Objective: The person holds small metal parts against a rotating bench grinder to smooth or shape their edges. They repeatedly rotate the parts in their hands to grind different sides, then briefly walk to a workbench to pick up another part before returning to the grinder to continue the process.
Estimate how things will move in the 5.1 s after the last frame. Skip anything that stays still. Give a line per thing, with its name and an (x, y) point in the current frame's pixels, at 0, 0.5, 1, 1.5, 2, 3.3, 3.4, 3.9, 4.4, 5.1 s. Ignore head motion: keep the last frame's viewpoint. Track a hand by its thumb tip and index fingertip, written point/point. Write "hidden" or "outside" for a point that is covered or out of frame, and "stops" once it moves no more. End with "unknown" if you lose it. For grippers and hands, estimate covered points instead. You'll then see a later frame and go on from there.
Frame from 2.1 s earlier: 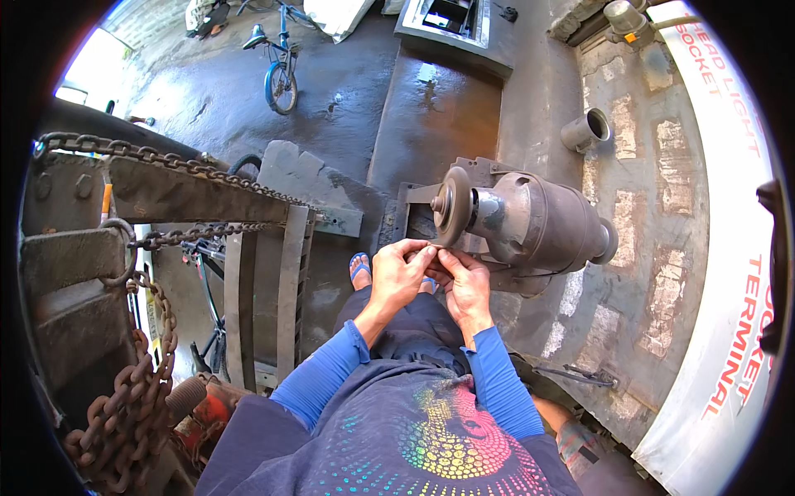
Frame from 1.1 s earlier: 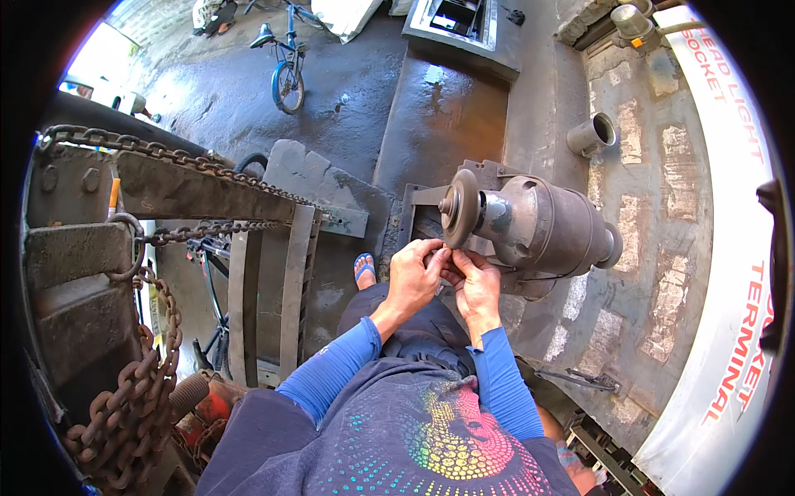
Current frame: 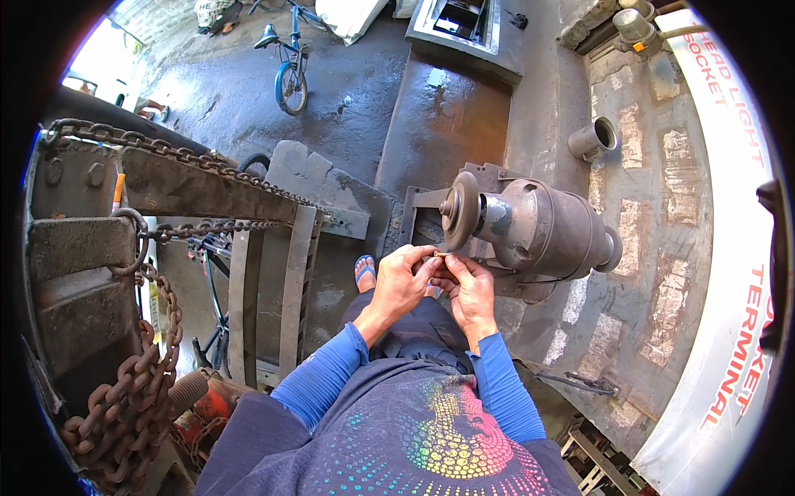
left hand: (437, 261)/(434, 251) (442, 253)/(439, 244) (439, 253)/(435, 245) (438, 259)/(435, 250) (441, 253)/(439, 248) (439, 254)/(442, 264) (439, 254)/(442, 264) (439, 249)/(444, 262) (444, 260)/(453, 264) (445, 250)/(451, 258)
right hand: (452, 258)/(444, 255) (456, 253)/(447, 248) (452, 253)/(443, 248) (453, 257)/(446, 254) (455, 254)/(449, 249) (448, 258)/(450, 254) (448, 258)/(449, 256) (449, 254)/(450, 250) (461, 267)/(460, 258) (463, 255)/(460, 249)

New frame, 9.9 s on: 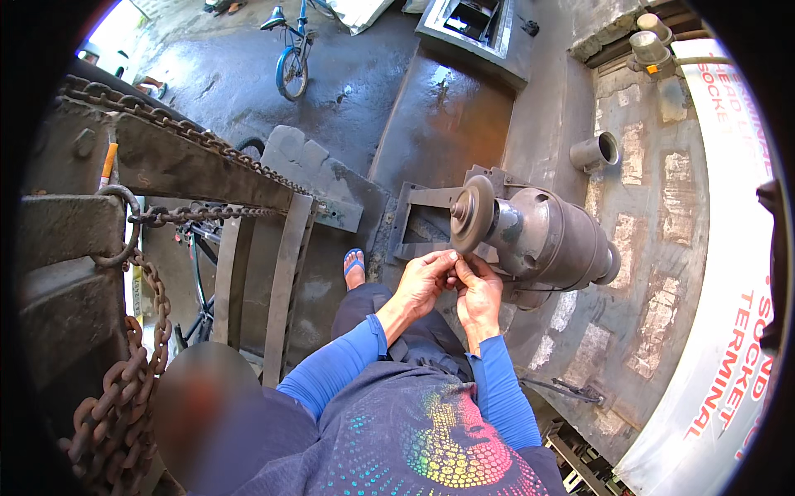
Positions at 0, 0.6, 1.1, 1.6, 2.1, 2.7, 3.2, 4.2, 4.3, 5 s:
small copper contact bolt: (458, 254) (459, 255) (465, 286) (468, 256) (474, 253) (473, 254) (461, 264) (446, 294) hidden hidden
left hand: (450, 255)/(457, 255) (452, 255)/(459, 257) (456, 284)/(463, 277) (459, 256)/(466, 268) (462, 255)/(466, 267) (461, 255)/(468, 264) (453, 264)/(462, 272) (442, 287)/(451, 269) (445, 287)/(453, 267) (449, 267)/(453, 271)
right hand: (461, 260)/(459, 252) (463, 259)/(460, 254) (466, 291)/(468, 281) (470, 259)/(470, 254) (474, 254)/(475, 247) (472, 258)/(475, 248) (465, 267)/(465, 258) (476, 304)/(475, 297) (460, 300)/(459, 294) (462, 269)/(460, 272)

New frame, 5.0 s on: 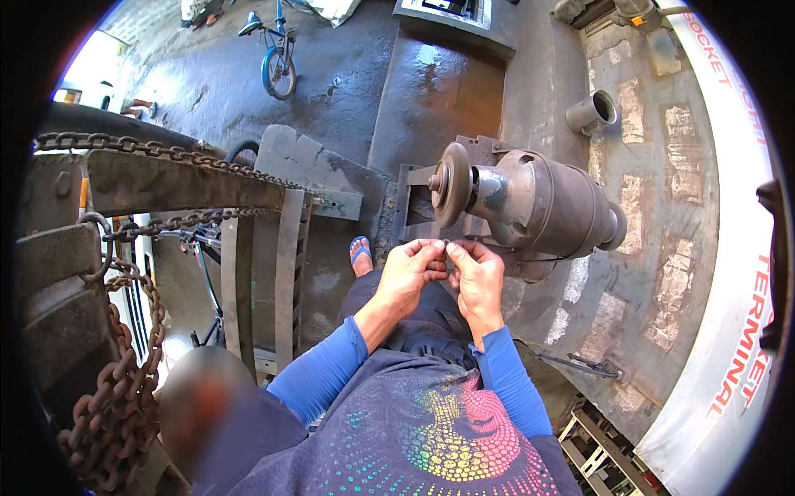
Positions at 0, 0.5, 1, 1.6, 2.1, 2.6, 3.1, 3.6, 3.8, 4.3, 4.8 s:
small copper contact bolt: (446, 243) (446, 231) (446, 233) (447, 246) (449, 230) (446, 245) (455, 228) (448, 247) (449, 246) (449, 231) (448, 237)
right hand: (453, 244)/(451, 248) (452, 231)/(450, 232) (452, 232)/(451, 234) (451, 249)/(449, 247) (455, 232)/(454, 232) (449, 246)/(448, 245) (458, 229)/(457, 227) (454, 255)/(456, 246) (455, 252)/(452, 247) (455, 233)/(455, 228) (451, 241)/(449, 236)

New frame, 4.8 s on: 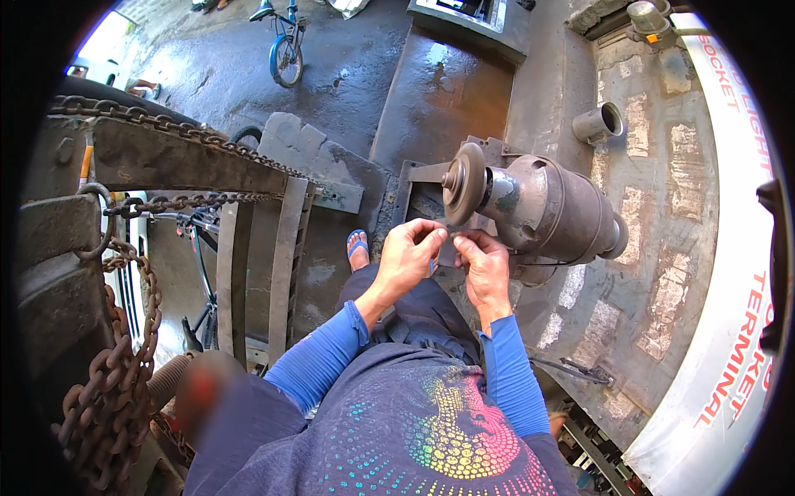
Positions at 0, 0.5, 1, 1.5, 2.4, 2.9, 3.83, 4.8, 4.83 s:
small copper contact bolt: hidden hidden hidden hidden hidden (531, 400) outside hidden hidden
small copper contact bolt: (453, 236) (457, 232) (462, 225) (466, 224) (523, 366) (539, 422) outside outside outside
left hand: (444, 233)/(444, 235) (449, 233)/(455, 236) (436, 232)/(435, 228) (446, 237)/(447, 237) (488, 276)/(482, 280) (537, 393)/(534, 395) outside outside outside
right hand: (457, 240)/(455, 235) (463, 237)/(462, 231) (465, 228)/(463, 226) (477, 229)/(470, 225) (514, 272)/(507, 266) (536, 425)/(544, 417) outside outside outside

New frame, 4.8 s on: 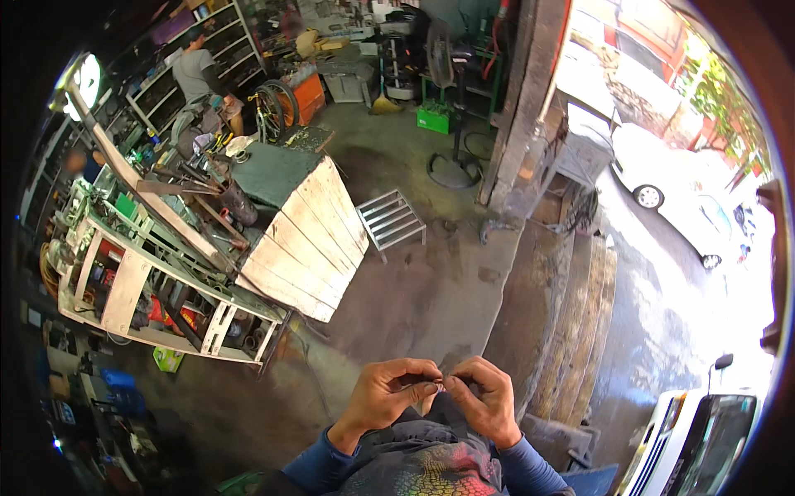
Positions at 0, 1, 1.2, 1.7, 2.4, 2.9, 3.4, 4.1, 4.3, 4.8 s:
small copper contact bolt: (440, 382) (417, 80) (401, 61) (350, 65) (256, 105) (221, 155) (219, 145) (216, 129) stops
black round solenoid cap: hidden (227, 155) (227, 155) (227, 155) (227, 155) (227, 155) (226, 155) (244, 112) stops
left hand: (432, 387)/(438, 371) (424, 102)/(427, 104) (406, 80)/(406, 85) (357, 85)/(356, 88) (277, 112)/(263, 119) (317, 133)/(315, 144) (279, 135)/(276, 144) (248, 114)/(246, 122) stops
right hand: (449, 381)/(454, 382) (430, 98)/(432, 102) (406, 74)/(414, 84) (360, 80)/(357, 80) (261, 116)/(267, 117) (224, 164)/(220, 166) (232, 158)/(224, 160) (248, 112)/(245, 116) (244, 111)/(242, 113) (241, 109)/(239, 111)

